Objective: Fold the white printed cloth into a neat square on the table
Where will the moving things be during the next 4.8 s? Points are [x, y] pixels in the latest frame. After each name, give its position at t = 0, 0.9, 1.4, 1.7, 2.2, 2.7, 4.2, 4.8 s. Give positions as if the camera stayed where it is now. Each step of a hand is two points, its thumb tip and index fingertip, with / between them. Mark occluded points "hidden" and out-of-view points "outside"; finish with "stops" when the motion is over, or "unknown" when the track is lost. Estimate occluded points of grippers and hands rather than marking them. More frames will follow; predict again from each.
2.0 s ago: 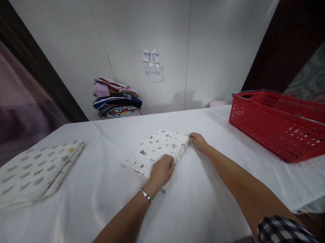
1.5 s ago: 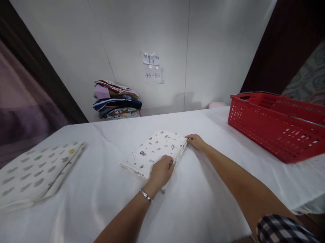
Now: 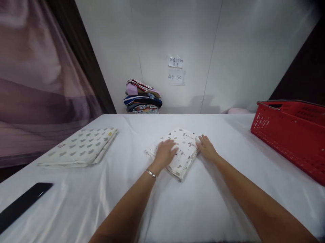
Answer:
white cloth with small cartoon prints: [175, 153] [182, 149] stops
left hand: [177, 149]/[177, 144] [167, 159]/[164, 153] [200, 169]/[199, 168] [200, 166]/[199, 169] [200, 166]/[199, 166] [202, 169]/[203, 167] [200, 163]/[200, 165] [202, 164]/[201, 165]
right hand: [197, 143]/[197, 138] [206, 150]/[205, 149] [207, 166]/[207, 170] [207, 167]/[207, 170] [206, 168]/[205, 170] [206, 167]/[207, 170] [204, 165]/[207, 170] [210, 163]/[210, 168]

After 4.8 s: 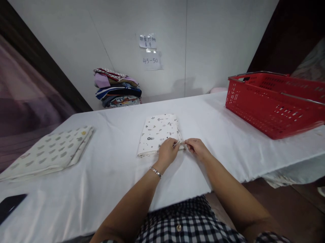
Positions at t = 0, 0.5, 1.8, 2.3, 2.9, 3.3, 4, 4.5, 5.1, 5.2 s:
left hand: [179, 144]/[178, 145] [179, 146]/[179, 146] [180, 145]/[180, 144] [180, 149]/[181, 146] [180, 150]/[181, 147] [180, 151]/[182, 149] [177, 142]/[176, 135] [177, 140]/[176, 134] [180, 141]/[178, 134] [180, 141]/[178, 133]
right hand: [185, 142]/[186, 146] [183, 148]/[185, 150] [183, 147]/[185, 150] [183, 147]/[186, 149] [181, 135]/[182, 139] [176, 131]/[178, 134] [176, 129]/[178, 131] [176, 125]/[178, 129] [173, 120]/[176, 121] [175, 118]/[176, 120]

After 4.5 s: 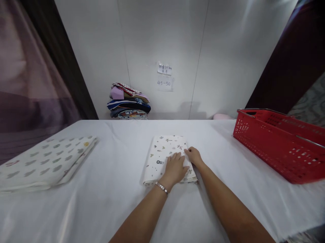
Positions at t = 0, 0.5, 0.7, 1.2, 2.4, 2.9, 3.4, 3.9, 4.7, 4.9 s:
left hand: [188, 168]/[186, 160] [191, 170]/[188, 160] [192, 170]/[188, 160] [191, 170]/[188, 159] [192, 170]/[188, 159] [192, 170]/[192, 161] [192, 170]/[192, 163] [184, 168]/[184, 163] [169, 165]/[166, 157] [167, 164]/[166, 158]
right hand: [186, 150]/[187, 153] [183, 142]/[185, 144] [184, 141]/[185, 144] [183, 139]/[184, 140] [186, 138]/[185, 139] [184, 137]/[185, 134] [173, 146]/[176, 140] [174, 145]/[180, 139] [176, 162]/[178, 156] [177, 161]/[178, 157]

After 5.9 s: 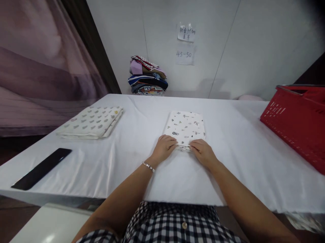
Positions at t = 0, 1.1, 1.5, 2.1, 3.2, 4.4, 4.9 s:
left hand: [177, 145]/[179, 145] [176, 145]/[178, 144] [172, 145]/[175, 141] [165, 144]/[170, 139] [161, 145]/[165, 143] [177, 145]/[180, 144] [179, 145]/[180, 143]
right hand: [191, 147]/[188, 147] [190, 150]/[187, 146] [191, 148]/[187, 146] [190, 148]/[186, 146] [193, 147]/[187, 145] [197, 149]/[192, 147] [198, 150]/[192, 145]

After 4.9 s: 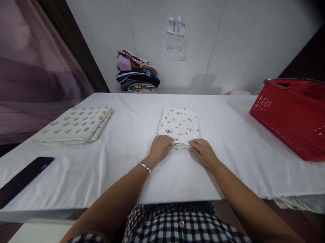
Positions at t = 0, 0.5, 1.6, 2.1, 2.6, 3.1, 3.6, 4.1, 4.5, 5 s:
white cloth with small cartoon prints: [178, 128] [178, 128] [179, 128] [179, 128] [177, 128] [178, 129] [181, 131] [184, 134] [185, 134] [184, 139]
left hand: [174, 144]/[175, 141] [175, 145]/[177, 140] [177, 146]/[179, 142] [179, 146]/[181, 143] [177, 147]/[182, 143] [175, 147]/[178, 142] [170, 146]/[166, 139] [179, 132]/[178, 124] [174, 124]/[172, 120] [164, 125]/[161, 126]
right hand: [193, 147]/[187, 143] [194, 146]/[189, 143] [193, 146]/[188, 145] [193, 147]/[189, 145] [189, 151]/[183, 141] [183, 155]/[178, 142] [198, 150]/[189, 145] [184, 149]/[183, 137] [186, 150]/[184, 139] [198, 148]/[191, 142]

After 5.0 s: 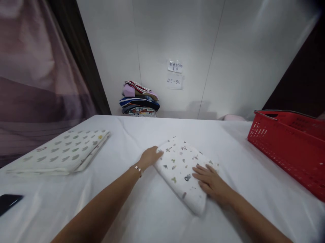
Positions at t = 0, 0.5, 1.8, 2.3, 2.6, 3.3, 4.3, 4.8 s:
white cloth with small cartoon prints: [185, 170] [189, 178] [188, 179] [187, 178] [187, 179] [190, 180] [186, 180] [186, 181]
left hand: [163, 153]/[160, 153] [158, 161]/[158, 156] [161, 154]/[163, 151] [161, 151]/[164, 147] [161, 150]/[165, 149] [162, 149]/[165, 148] [165, 149]/[165, 147] [165, 149]/[164, 150]
right hand: [200, 183]/[192, 175] [191, 163]/[184, 162] [167, 149]/[166, 151] [168, 149]/[167, 151] [167, 150]/[166, 152] [207, 151]/[207, 149] [208, 150]/[210, 153] [208, 151]/[209, 152]

